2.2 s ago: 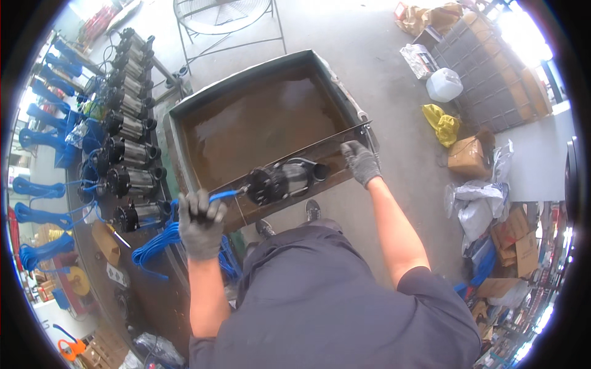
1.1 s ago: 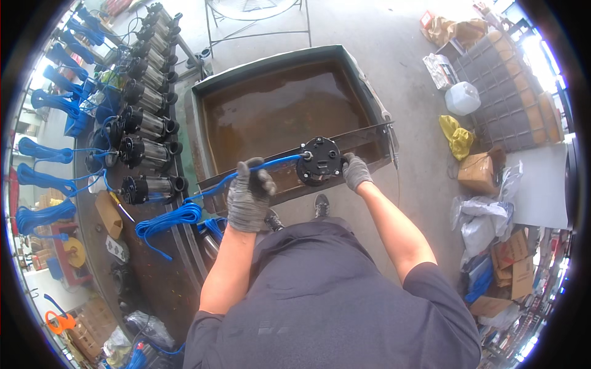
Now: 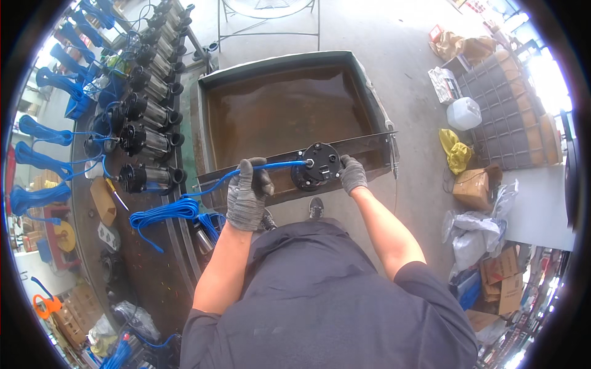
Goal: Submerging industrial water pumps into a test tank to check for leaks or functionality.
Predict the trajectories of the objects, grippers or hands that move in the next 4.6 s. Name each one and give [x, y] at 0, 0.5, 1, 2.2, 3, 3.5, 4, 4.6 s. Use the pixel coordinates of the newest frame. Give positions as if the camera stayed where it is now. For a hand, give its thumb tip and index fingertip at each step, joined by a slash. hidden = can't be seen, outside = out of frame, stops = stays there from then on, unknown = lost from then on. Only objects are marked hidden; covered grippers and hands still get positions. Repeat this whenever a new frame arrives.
steel and black water pump: [319, 167] [291, 172] [260, 188] [266, 183] [181, 322] stops
coiled blue power cable: [164, 213] [164, 213] [164, 213] [139, 304] outside outside [92, 365] [85, 344]
left hand: [245, 162]/[263, 163] [193, 183]/[209, 181] [211, 222]/[223, 230] [182, 299]/[171, 293] outside outside [122, 347]/[117, 346] [115, 314]/[107, 320]
right hand: [337, 164]/[340, 159] [334, 164]/[327, 155] [296, 168]/[297, 164] [303, 166]/[299, 162] [198, 319]/[199, 319] [199, 302]/[199, 297] [239, 247]/[228, 241] [203, 248]/[202, 244]

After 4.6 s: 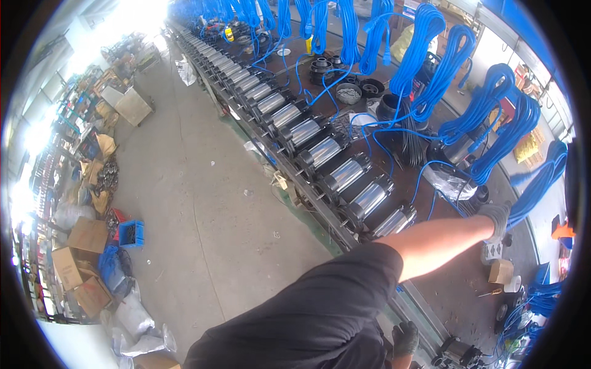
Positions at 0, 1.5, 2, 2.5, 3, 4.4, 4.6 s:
steel and black water pump: [457, 353] [457, 353] [457, 353] [457, 353] [452, 368] outside outside
coiled blue power cable: [537, 184] [523, 180] stops
left hand: [494, 236]/[501, 208] [468, 281]/[468, 268] [429, 342]/[429, 341] [483, 347]/[482, 341] outside [531, 321]/[533, 311] unknown
right hand: [407, 328]/[408, 323] outside outside outside outside outside outside

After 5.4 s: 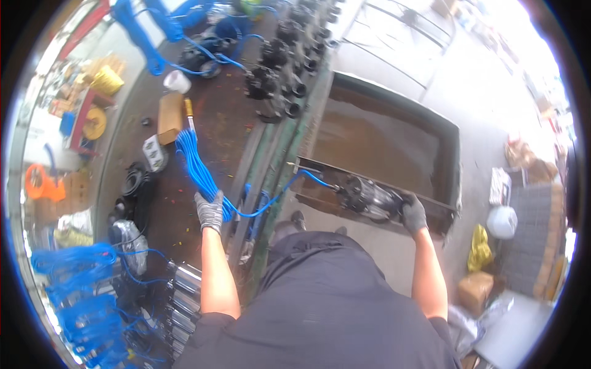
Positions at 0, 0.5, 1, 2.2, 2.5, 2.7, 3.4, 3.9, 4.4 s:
steel and black water pump: [371, 199] [368, 202] [365, 203] [350, 195] stops
coiled blue power cable: [201, 173] [216, 182] stops
metal tube fitting: hidden hidden hidden [443, 226] [428, 215] [405, 216] [400, 216] stops
left hand: [217, 188]/[207, 184] [321, 192]/[315, 183] [323, 192]/[319, 182] [342, 200]/[324, 184] [336, 201]/[319, 187] [342, 204]/[319, 183] [345, 205]/[316, 182] stops
right hand: [406, 208]/[401, 196] [408, 208]/[401, 197] [399, 204]/[401, 196] [438, 230]/[440, 233] [435, 226]/[433, 222] [415, 221]/[412, 219] [406, 219]/[403, 216] [405, 216]/[401, 215] [403, 208]/[397, 219]

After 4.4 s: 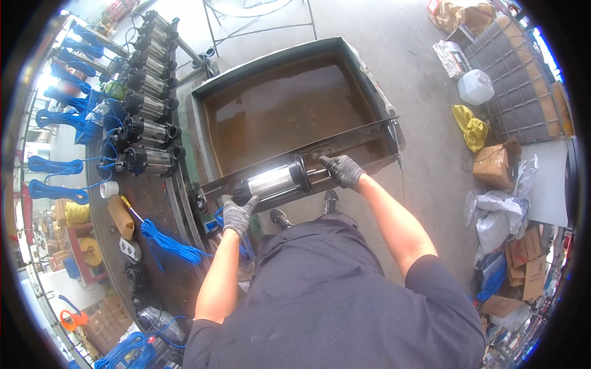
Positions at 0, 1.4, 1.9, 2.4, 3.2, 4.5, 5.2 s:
air hose nozzle: [400, 152] hidden hidden hidden hidden [391, 154] [350, 187]
right hand: [319, 162]/[325, 174] [321, 163]/[328, 177] [329, 168]/[323, 162] [333, 172]/[324, 163] [326, 170]/[324, 164] [375, 127]/[379, 128] [338, 160]/[334, 163]

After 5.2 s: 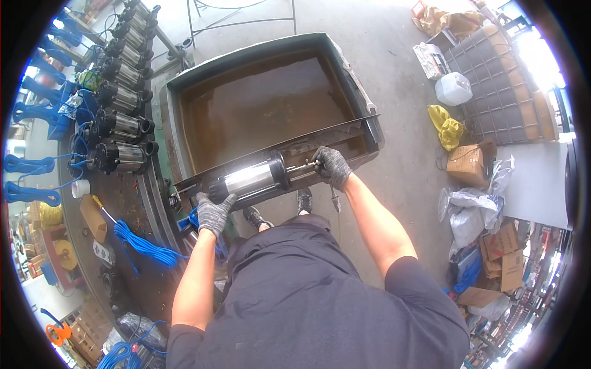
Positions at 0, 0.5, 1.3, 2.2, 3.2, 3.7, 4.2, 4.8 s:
metal tube fitting: hidden hidden [186, 189] [186, 189] [207, 197] stops
air hose nozzle: [331, 184] [331, 187] [380, 151] hidden hidden hidden hidden hidden
left hand: [236, 197]/[206, 193] [235, 197]/[205, 193] [233, 197]/[207, 194] [178, 194]/[169, 190] [197, 197]/[202, 198] [196, 202]/[198, 190] [201, 202]/[201, 192] [199, 199]/[203, 191]
right hand: [317, 157]/[314, 160] [316, 158]/[313, 161] [375, 123]/[378, 121] [261, 153]/[268, 147] [267, 148]/[273, 146] [267, 149]/[273, 147] stops

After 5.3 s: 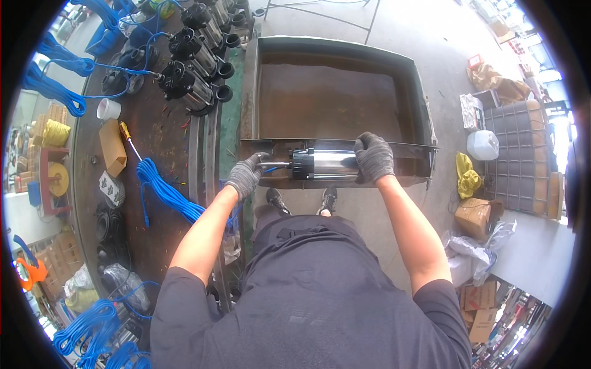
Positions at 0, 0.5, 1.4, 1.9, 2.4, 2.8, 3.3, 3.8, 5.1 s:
air hose nozzle: hidden hidden hidden hidden hidden hidden hidden [429, 169] [252, 205]
left hand: [266, 170]/[264, 157] [265, 172]/[263, 167] [274, 166]/[263, 173] [264, 174]/[261, 162] [265, 167]/[262, 173] [264, 173]/[258, 166] [259, 164]/[251, 166] [247, 182]/[237, 170] [233, 158]/[238, 165]
right hand: [358, 140]/[360, 144] [357, 140]/[360, 145] [356, 143]/[357, 145] [355, 144]/[357, 145] [356, 142]/[357, 144] [355, 144]/[357, 146] [354, 144]/[355, 145] [426, 177]/[431, 177] [349, 147]/[353, 143]

